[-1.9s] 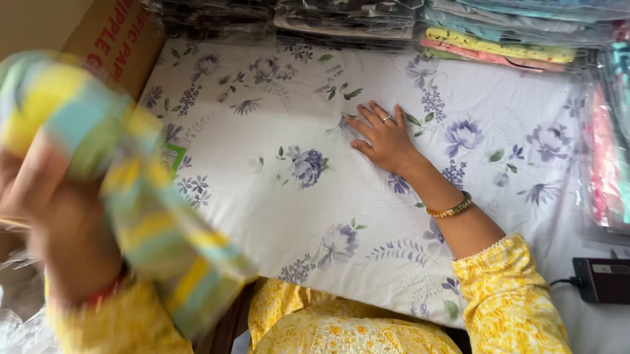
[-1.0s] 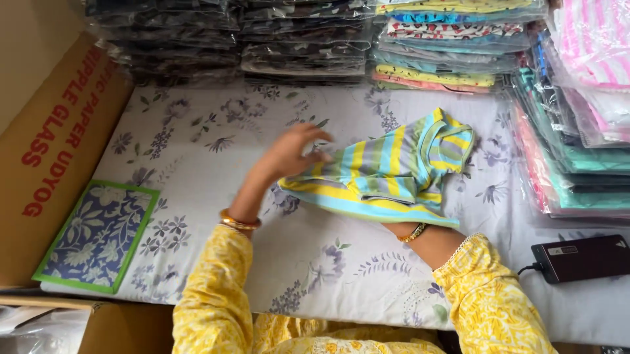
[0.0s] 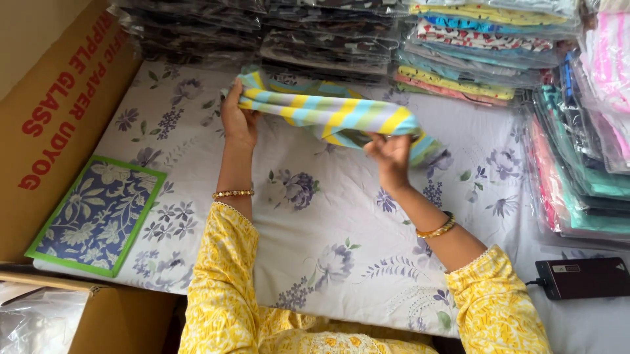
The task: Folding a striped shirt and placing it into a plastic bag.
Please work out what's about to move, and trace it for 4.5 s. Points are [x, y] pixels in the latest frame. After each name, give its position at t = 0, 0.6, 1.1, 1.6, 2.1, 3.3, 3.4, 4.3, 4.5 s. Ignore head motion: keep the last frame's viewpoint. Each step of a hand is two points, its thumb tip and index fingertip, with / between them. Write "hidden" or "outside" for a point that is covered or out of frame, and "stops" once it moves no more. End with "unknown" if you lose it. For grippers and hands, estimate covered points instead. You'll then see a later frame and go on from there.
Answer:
yellow, blue, green and grey striped shirt: [335, 113] [328, 148] [280, 129] [270, 123] [302, 92] [335, 149] [333, 150] [329, 152] [335, 152]
left hand: [238, 80]/[248, 82] [175, 99]/[180, 69] [220, 63]/[231, 69] [197, 58]/[211, 57] [166, 77]/[165, 62] [255, 222]/[246, 234] [250, 230]/[243, 234] [229, 192]/[205, 155] [237, 206]/[231, 173]
right hand: [367, 148]/[384, 114] [526, 102]/[535, 70] [402, 114]/[391, 111] [329, 201]/[327, 187] [542, 88]/[544, 93] [443, 196]/[452, 188] [441, 201]/[450, 190] [430, 207]/[436, 197] [438, 198]/[444, 194]

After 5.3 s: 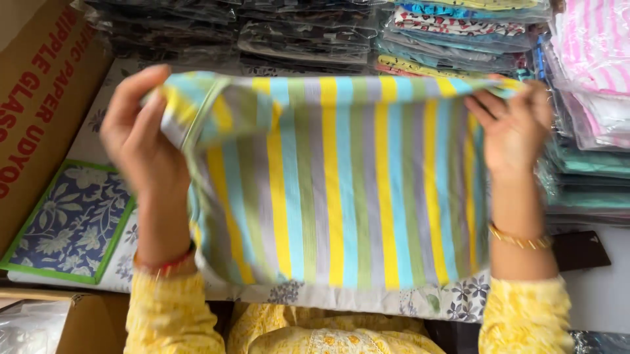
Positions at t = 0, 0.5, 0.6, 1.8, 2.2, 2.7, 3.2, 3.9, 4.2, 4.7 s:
yellow, blue, green and grey striped shirt: [335, 177] [324, 140] [323, 138] [328, 133] [318, 134] [320, 147] [321, 140] [324, 139] [327, 140] [321, 143]
left hand: [159, 98]/[157, 75] [216, 194]/[220, 168] [226, 241]/[232, 209] [211, 183]/[219, 155] [203, 188]/[214, 157] [194, 201]/[210, 168] [260, 183]/[259, 149] [217, 195]/[242, 168] [208, 188]/[241, 165] [200, 201]/[229, 166]
right hand: [521, 88]/[523, 85] [442, 191]/[438, 174] [443, 211]/[443, 191] [453, 169]/[460, 131] [449, 171]/[446, 152] [445, 190]/[444, 176] [396, 187]/[394, 151] [448, 186]/[429, 160] [451, 189]/[437, 175] [444, 192]/[430, 172]

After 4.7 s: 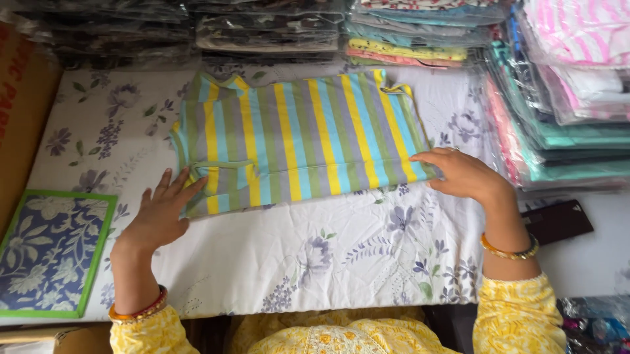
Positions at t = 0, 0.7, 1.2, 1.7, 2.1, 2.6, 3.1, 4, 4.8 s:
yellow, blue, green and grey striped shirt: [300, 141] [315, 136] [315, 137] [314, 147] [312, 154] [313, 153] [312, 146] [308, 150] [313, 148]
left hand: [177, 216]/[203, 175] [216, 84]/[192, 64] [211, 82]/[201, 78] [208, 146]/[217, 124] [201, 129]/[189, 114] [202, 128]/[189, 115] [244, 150]/[257, 139] [277, 176]/[274, 170] [318, 158]/[327, 139]
right hand: [433, 180]/[418, 161] [386, 101]/[394, 82] [408, 88]/[414, 73] [424, 115]/[415, 112] [410, 114]/[415, 94] [413, 114]/[421, 100] [422, 130]/[415, 118] [429, 142]/[431, 136] [420, 131]/[429, 115]

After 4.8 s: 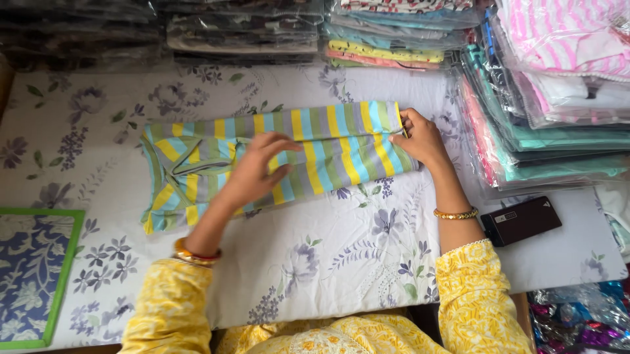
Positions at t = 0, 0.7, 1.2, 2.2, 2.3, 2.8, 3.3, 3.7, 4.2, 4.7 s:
yellow, blue, green and grey striped shirt: [285, 157] [264, 166] [257, 166] [260, 169] [263, 169] [246, 177] [249, 174] [228, 178] [204, 193] [204, 193]
left hand: [290, 169]/[299, 150] [325, 129]/[329, 120] [321, 128]/[325, 116] [340, 133]/[341, 123] [338, 133]/[342, 124] [302, 177]/[295, 157] [331, 196]/[328, 189] [256, 195]/[258, 189] [158, 235]/[155, 226] [170, 224]/[140, 218]
right hand: [391, 137]/[399, 121] [365, 124]/[362, 105] [333, 150]/[337, 115] [361, 142]/[369, 116] [360, 146]/[366, 117] [309, 141]/[290, 129] [296, 136]/[291, 132] [237, 122]/[231, 114] [149, 155]/[145, 151] [150, 159]/[138, 150]

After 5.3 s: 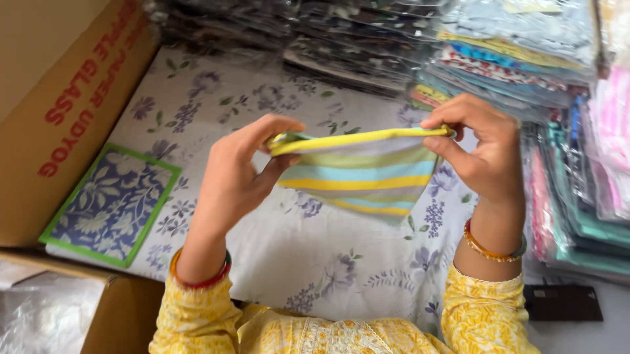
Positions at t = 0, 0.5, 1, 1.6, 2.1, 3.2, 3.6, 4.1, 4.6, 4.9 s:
yellow, blue, green and grey striped shirt: [356, 172] [408, 129] [382, 158] [379, 161] [377, 160] [383, 163] stops
left hand: [297, 154]/[298, 126] [349, 156]/[363, 149] [350, 134]/[352, 121] [353, 116]/[353, 92] [334, 147]/[336, 130] [334, 203]/[341, 161] [336, 206]/[346, 175] [334, 204]/[340, 177] [328, 187]/[337, 162] [329, 181]/[343, 175]
right hand: [424, 137]/[428, 125] [452, 177]/[453, 171] [427, 154]/[429, 142] [420, 136]/[427, 120] [422, 168]/[425, 150] [408, 220]/[413, 192] [408, 224]/[409, 197] [416, 224]/[424, 204] [420, 217]/[420, 196] [426, 203]/[422, 193]

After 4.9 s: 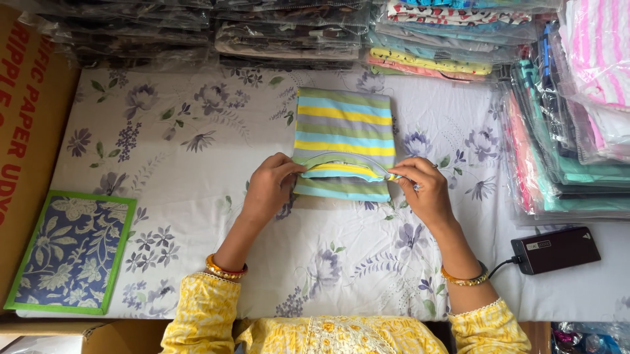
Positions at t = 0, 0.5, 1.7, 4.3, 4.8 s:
left hand: [290, 177]/[302, 168] [295, 197]/[302, 189] [334, 148]/[335, 117] outside outside
right hand: [396, 178]/[390, 169] [399, 197]/[389, 188] [351, 144]/[357, 112] [379, 169]/[378, 154] [378, 169]/[378, 156]

